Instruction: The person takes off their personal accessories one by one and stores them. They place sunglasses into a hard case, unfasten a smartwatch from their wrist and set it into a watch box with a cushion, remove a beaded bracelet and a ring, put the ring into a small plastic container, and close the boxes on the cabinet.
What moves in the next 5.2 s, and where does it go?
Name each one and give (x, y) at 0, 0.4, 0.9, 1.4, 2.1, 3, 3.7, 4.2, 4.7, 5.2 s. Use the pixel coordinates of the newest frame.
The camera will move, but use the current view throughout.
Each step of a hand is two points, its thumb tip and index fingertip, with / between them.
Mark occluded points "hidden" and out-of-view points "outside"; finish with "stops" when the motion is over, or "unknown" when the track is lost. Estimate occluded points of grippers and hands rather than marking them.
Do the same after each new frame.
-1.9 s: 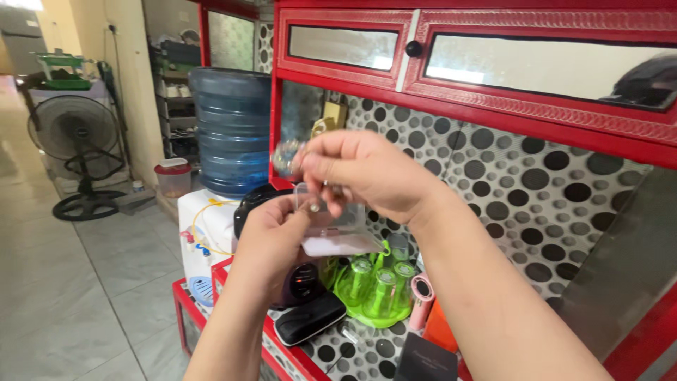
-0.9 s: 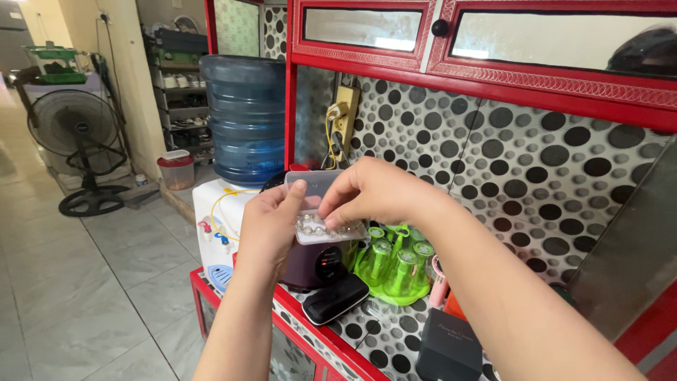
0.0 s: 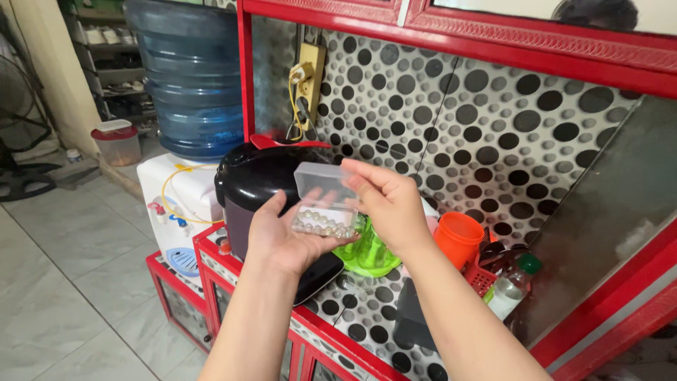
beaded bracelet: (323, 224) (320, 224) (332, 218) (344, 216) (363, 224) (395, 223) (410, 207) hidden hidden hidden
larger clear rectangular plastic box: (326, 210) (323, 217) (338, 205) (342, 206) (374, 209) (408, 219) (424, 196) (424, 213) (399, 259) (391, 285)
left hand: (281, 197)/(321, 191) (302, 207)/(331, 202) (290, 192)/(329, 195) (319, 202)/(336, 196) (344, 196)/(368, 190) (373, 187)/(403, 202) (386, 180)/(412, 184) (381, 182)/(411, 197) (379, 250)/(388, 260) (370, 281)/(368, 284)
right hand: (353, 180)/(344, 163) (348, 225)/(335, 203) (371, 191)/(364, 204) (363, 232)/(364, 226) (401, 218)/(413, 181) (413, 224)/(411, 207) (436, 212)/(422, 199) (425, 242)/(426, 211) (408, 280)/(406, 264) (400, 286)/(398, 268)

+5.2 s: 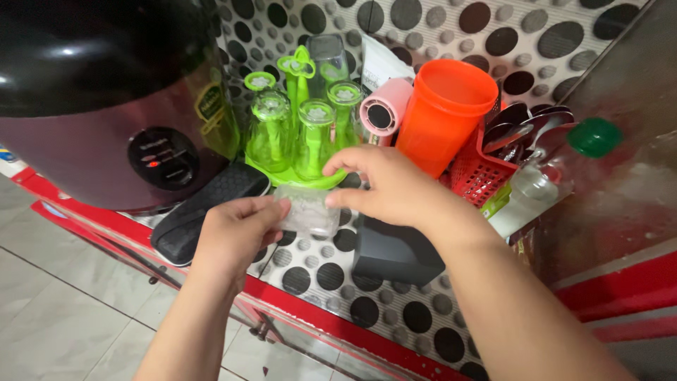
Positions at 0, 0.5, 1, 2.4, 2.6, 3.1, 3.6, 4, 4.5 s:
larger clear rectangular plastic box: (309, 212) (324, 231) (332, 227) hidden hidden hidden (327, 235) stops
small clear hinged plastic container: (296, 193) (296, 193) (296, 193) hidden hidden (171, 243) (266, 255) (257, 245) (250, 244)
ornate gold ring: hidden hidden (256, 217) hidden hidden hidden (201, 320) (199, 317) (197, 307)
left hand: (284, 206)/(287, 207) (309, 223)/(299, 225) (314, 216)/(295, 213) unknown
right hand: (330, 208)/(326, 176) (336, 230)/(341, 220) (341, 245)/(344, 214) unknown

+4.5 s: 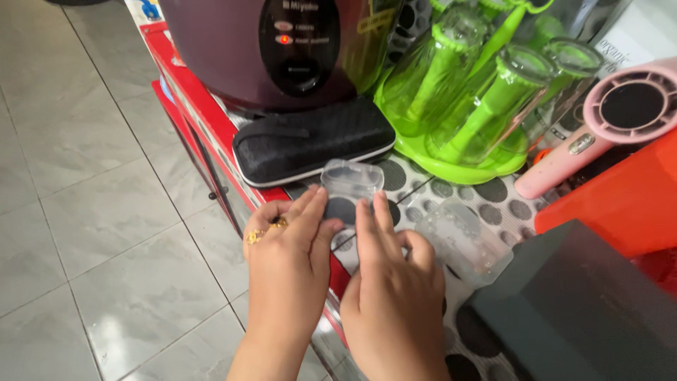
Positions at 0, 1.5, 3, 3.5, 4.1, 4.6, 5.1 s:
small clear hinged plastic container: (348, 195) hidden (318, 202) (309, 149) hidden hidden hidden
gold ring with black stone: (279, 224) hidden (322, 106) (347, 209) hidden hidden hidden
ornate gold ring: (254, 237) (199, 108) hidden (247, 212) hidden hidden hidden
left hand: (332, 221)/(323, 193) outside (280, 104)/(277, 44) (330, 199)/(329, 149) outside unknown
right hand: (366, 275)/(363, 201) (322, 216)/(281, 94) (324, 154)/(315, 95) (347, 220)/(349, 199) (338, 88)/outside unknown

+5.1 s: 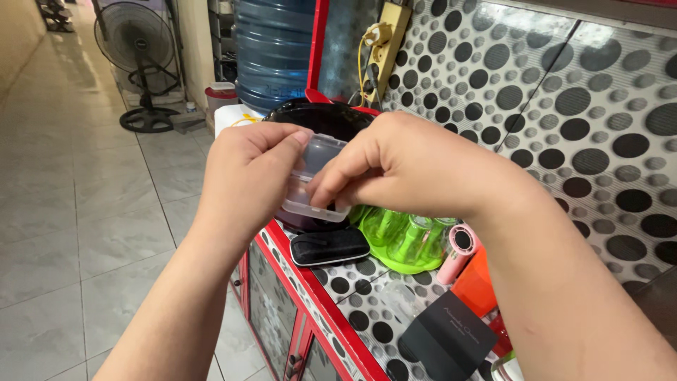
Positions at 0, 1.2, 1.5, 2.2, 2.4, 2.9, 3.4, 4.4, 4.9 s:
small clear hinged plastic container: (319, 180) (351, 232) (352, 271) (360, 297) (360, 296) (351, 299) stops
gold ring with black stone: hidden (353, 248) (353, 283) (361, 306) (361, 305) (353, 310) stops
ornate gold ring: hidden hidden hidden hidden hidden (356, 229) (367, 218) (397, 186) (406, 193)
left hand: (301, 136)/(309, 138) (333, 209)/(338, 202) (339, 252)/(340, 245) (351, 281)/(348, 276) (353, 280)/(347, 273) (315, 195)/(373, 189) outside (366, 245)/(409, 247) (353, 302)/(368, 286)
right hand: (363, 195)/(322, 197) (374, 234)/(366, 220) (369, 275)/(363, 263) (370, 301)/(369, 292) (370, 300)/(368, 292) (385, 227)/(381, 214) (402, 125)/(388, 111) (408, 206)/(387, 183) (407, 204)/(394, 184)

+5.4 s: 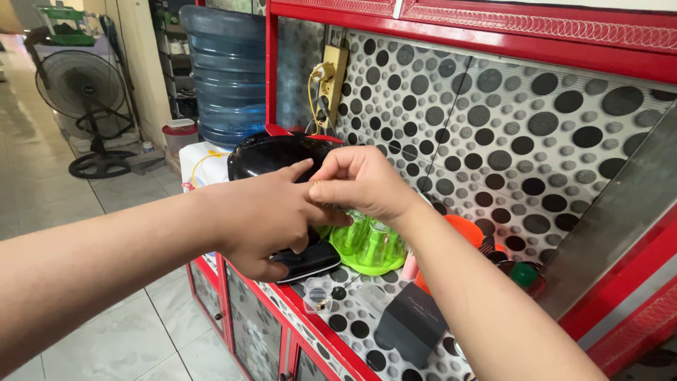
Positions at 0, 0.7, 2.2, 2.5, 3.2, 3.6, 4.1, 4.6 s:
ornate gold ring: (329, 185) (329, 184) (335, 303) (321, 300) (316, 299) (322, 301) (330, 303) hidden
left hand: (271, 274)/(279, 257) (294, 241)/(304, 226) (324, 316)/(314, 296) (321, 315)/(316, 302) (321, 313)/(310, 301) (323, 311)/(310, 279) (324, 314)/(315, 282) (320, 310)/(314, 297)
right hand: (318, 190)/(317, 185) (336, 194)/(327, 178) (337, 311)/(331, 300) (323, 304)/(317, 294) (327, 302)/(320, 297) (323, 301)/(321, 295) (338, 296)/(338, 283) (336, 305)/(334, 301)

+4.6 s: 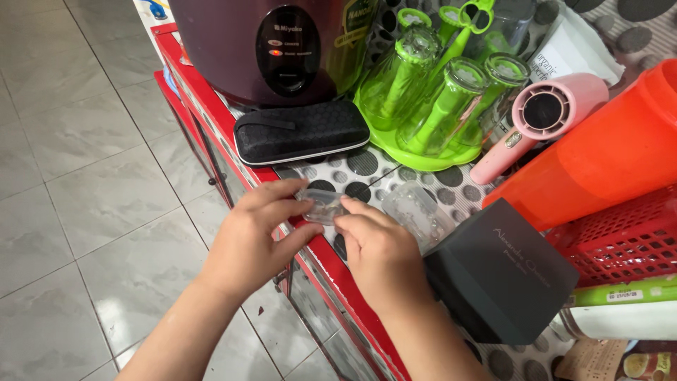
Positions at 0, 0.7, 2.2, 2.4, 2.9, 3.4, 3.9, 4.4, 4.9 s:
larger clear rectangular plastic box: (419, 216) (419, 216) (404, 169) (395, 168) (373, 164) (352, 160) (352, 159) (353, 150) (367, 163)
small clear hinged plastic container: (323, 207) (321, 189) (330, 169) (329, 169) (325, 169) (324, 175) (321, 188) (319, 174) (311, 183)
left hand: (313, 231)/(305, 205) (318, 211)/(307, 188) (305, 199)/(333, 172) (299, 196)/(330, 172) (298, 191)/(325, 171) (295, 196)/(322, 175) (284, 202)/(318, 175) (301, 200)/(323, 167) (467, 322)/(476, 245)
right hand: (345, 225)/(341, 218) (370, 238)/(361, 214) (384, 184)/(394, 158) (374, 168)/(386, 161) (365, 173)/(368, 148) (352, 176)/(363, 143) (323, 172)/(373, 145) (332, 156)/(390, 129) (485, 299)/(560, 269)

